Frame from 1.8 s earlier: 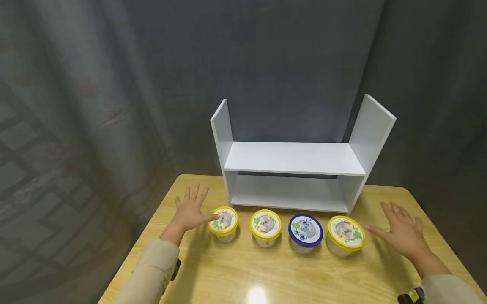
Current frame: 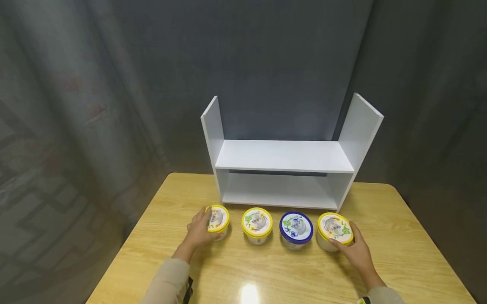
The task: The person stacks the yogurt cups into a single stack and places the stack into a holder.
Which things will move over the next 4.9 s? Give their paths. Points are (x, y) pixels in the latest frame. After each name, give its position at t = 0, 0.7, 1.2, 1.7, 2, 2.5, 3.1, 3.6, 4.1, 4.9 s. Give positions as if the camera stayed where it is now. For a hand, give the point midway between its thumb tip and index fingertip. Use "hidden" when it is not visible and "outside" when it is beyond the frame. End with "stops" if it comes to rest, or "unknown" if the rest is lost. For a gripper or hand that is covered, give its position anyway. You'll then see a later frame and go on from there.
yogurt cup with yellow lid: (217, 222) (216, 222) (216, 221) (218, 214) (222, 210) (232, 207) (253, 206) (272, 207) (290, 209) (322, 212)
left hand: (218, 223) (216, 222) (214, 222) (216, 214) (221, 211) (231, 207) (253, 204) (272, 205) (292, 206) (325, 209)

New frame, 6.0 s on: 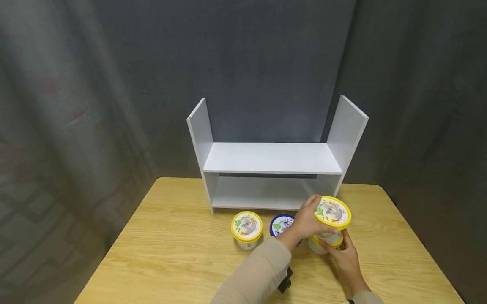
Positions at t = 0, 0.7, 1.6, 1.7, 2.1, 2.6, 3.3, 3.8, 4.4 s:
left hand: (335, 214) (335, 217) (314, 212) (308, 211) (284, 210) (259, 213) (248, 224) (247, 228) (247, 230)

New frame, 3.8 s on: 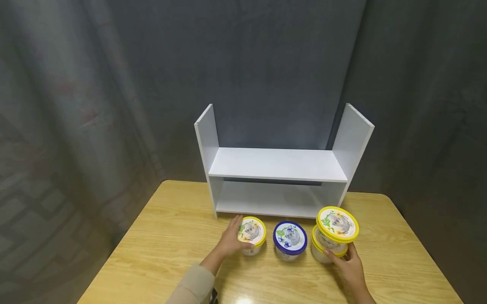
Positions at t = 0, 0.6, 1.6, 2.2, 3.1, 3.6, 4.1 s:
yogurt cup with yellow lid: (252, 235) (253, 234) (251, 232) (253, 225) (269, 216) (282, 212) (300, 206)
left hand: (250, 233) (250, 235) (250, 231) (252, 223) (268, 213) (280, 208) (297, 200)

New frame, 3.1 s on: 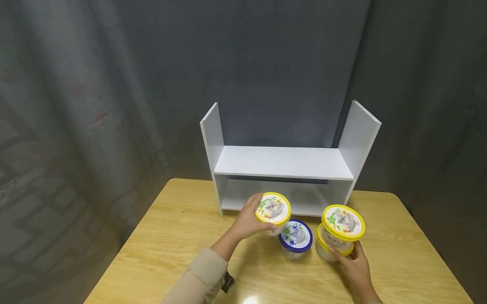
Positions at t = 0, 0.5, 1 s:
yogurt cup with yellow lid: (272, 213) (286, 209) (302, 203)
left hand: (272, 211) (285, 206) (302, 198)

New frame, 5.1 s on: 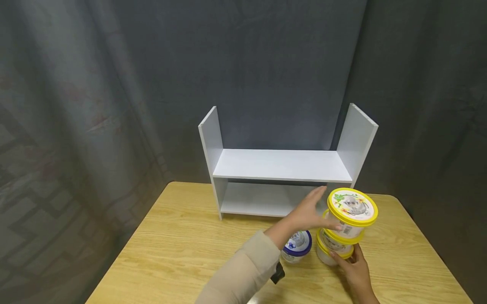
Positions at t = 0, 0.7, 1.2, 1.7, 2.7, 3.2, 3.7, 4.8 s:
yogurt cup with blue lid: (297, 245) (297, 245) (297, 245) (294, 242) (295, 241) (293, 240) (293, 239) (293, 224)
left hand: (338, 207) (313, 223) (297, 234) (294, 241) (294, 243) (294, 241) (294, 239) (293, 221)

